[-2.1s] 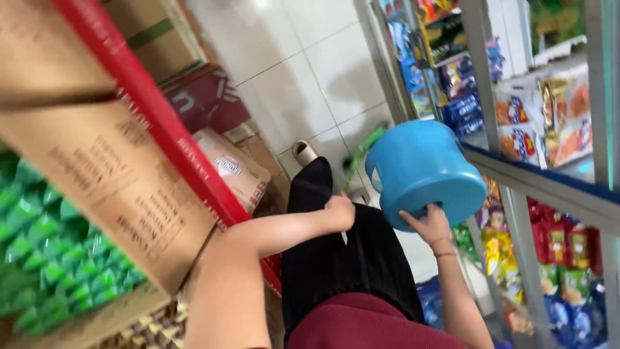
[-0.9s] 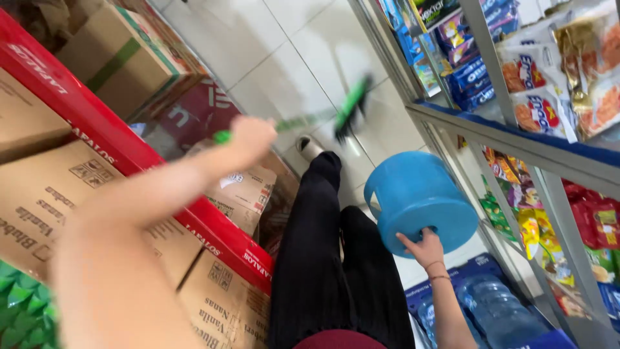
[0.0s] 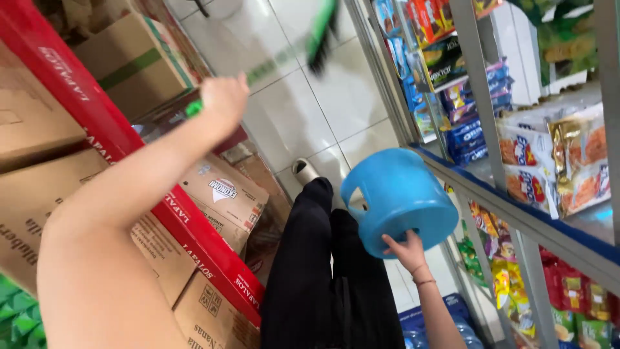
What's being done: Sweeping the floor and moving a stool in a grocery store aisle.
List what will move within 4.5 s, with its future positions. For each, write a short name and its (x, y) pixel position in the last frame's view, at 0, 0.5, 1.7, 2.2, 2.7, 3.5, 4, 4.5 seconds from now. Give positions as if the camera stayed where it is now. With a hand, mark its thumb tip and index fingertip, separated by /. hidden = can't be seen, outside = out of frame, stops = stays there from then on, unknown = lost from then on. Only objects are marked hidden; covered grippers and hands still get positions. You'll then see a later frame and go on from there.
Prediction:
green broom with black bristles: (273, 64) (219, 20) (258, 86) (270, 64) (236, 9) (230, 8) (234, 22) (228, 22)
blue plastic stool: (398, 203) (369, 135) (340, 14) outside (137, 36) (107, 23) (118, 36) (107, 23)
left hand: (233, 92)/(235, 82) (206, 68)/(205, 47) (290, 148)/(279, 143) (302, 107)/(287, 86) (268, 108)/(265, 91) (248, 104)/(248, 95) (245, 107)/(248, 110) (241, 106)/(243, 112)
right hand: (384, 237)/(393, 228) (372, 174)/(375, 165) (344, 48)/(356, 48) (165, 52)/(172, 21) (152, 67)/(138, 54) (107, 53)/(88, 5) (114, 47)/(127, 6) (92, 15)/(122, 2)

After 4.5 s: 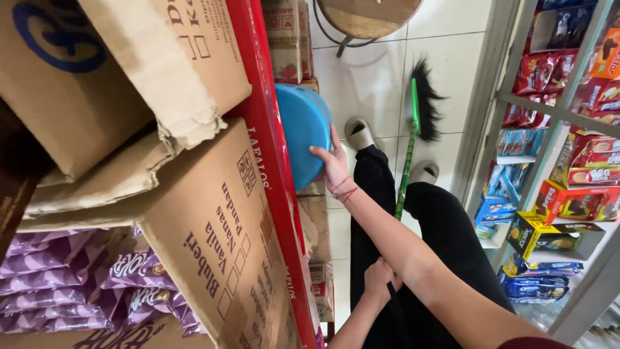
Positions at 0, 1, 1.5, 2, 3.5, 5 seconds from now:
green broom with black bristles: (407, 167) (397, 173) (400, 171) (402, 170) (391, 206) (409, 203)
blue plastic stool: (303, 134) (286, 145) stops
round wooden stool with metal legs: (366, 15) (366, 15) outside outside (470, 261) (457, 263)
left hand: (400, 267)/(394, 264) (387, 262)/(389, 240) unknown
right hand: (311, 151)/(329, 126) (400, 27)/(398, 36) (389, 19)/(385, 6) (418, 72)/(408, 54) (477, 291)/(470, 269) (459, 293)/(456, 275)

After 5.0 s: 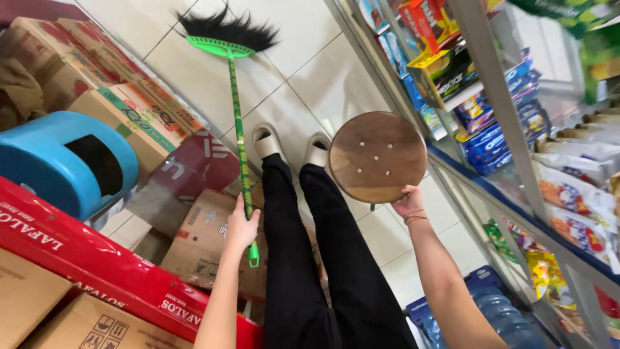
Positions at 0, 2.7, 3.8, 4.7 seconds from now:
green broom with black bristles: (238, 124) hidden outside outside
round wooden stool with metal legs: (378, 157) (399, 185) stops
right hand: (404, 189)/(396, 172) (411, 235)/(406, 226) (275, 80)/(272, 70) outside

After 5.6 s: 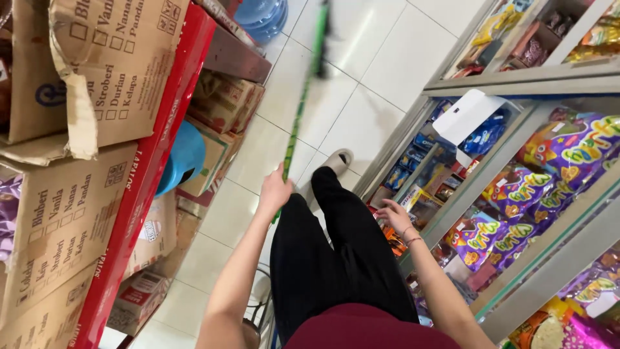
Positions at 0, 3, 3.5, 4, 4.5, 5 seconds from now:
green broom with black bristles: (299, 111) outside outside outside outside outside
left hand: (289, 179)/(282, 162) outside outside outside outside outside

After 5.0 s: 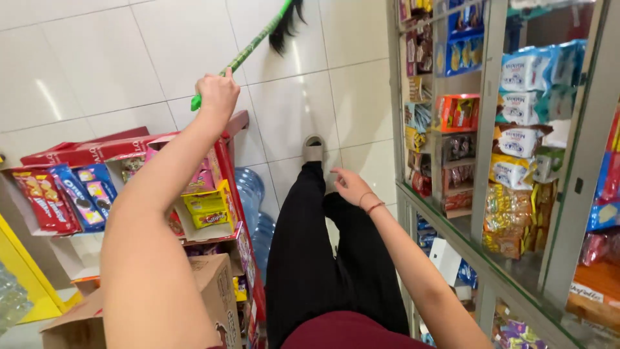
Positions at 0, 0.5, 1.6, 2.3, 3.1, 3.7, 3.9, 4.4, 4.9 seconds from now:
green broom with black bristles: (252, 46) (258, 116) (275, 82) (238, 13) outside (27, 43) outside outside outside
left hand: (225, 88)/(229, 72) (236, 140)/(235, 142) (333, 118)/(321, 118) (289, 62)/(277, 61) (148, 11)/(145, 8) (83, 28)/(86, 36) outside outside outside
right hand: (335, 181)/(330, 169) (319, 172)/(311, 160) (333, 116)/(330, 109) (289, 67)/(288, 57) (170, 18)/(168, 9) (117, 45)/(107, 52) outside outside outside

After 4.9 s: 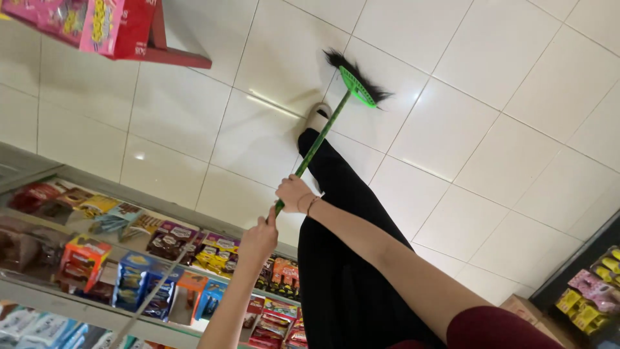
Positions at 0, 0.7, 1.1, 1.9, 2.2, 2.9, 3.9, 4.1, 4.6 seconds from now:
green broom with black bristles: (322, 136) (475, 154) (438, 142) (393, 202) (378, 218) (413, 324) outside outside outside
left hand: (274, 226)/(273, 204) (460, 227)/(452, 216) (453, 211)/(443, 198) (454, 252)/(438, 241) (428, 246)/(421, 241) outside/(476, 347) outside outside outside
right hand: (287, 204)/(291, 198) (448, 202)/(454, 202) (438, 183)/(438, 184) (432, 225)/(429, 224) (411, 221)/(408, 222) (461, 330)/(463, 331) outside (454, 339)/(445, 338) outside

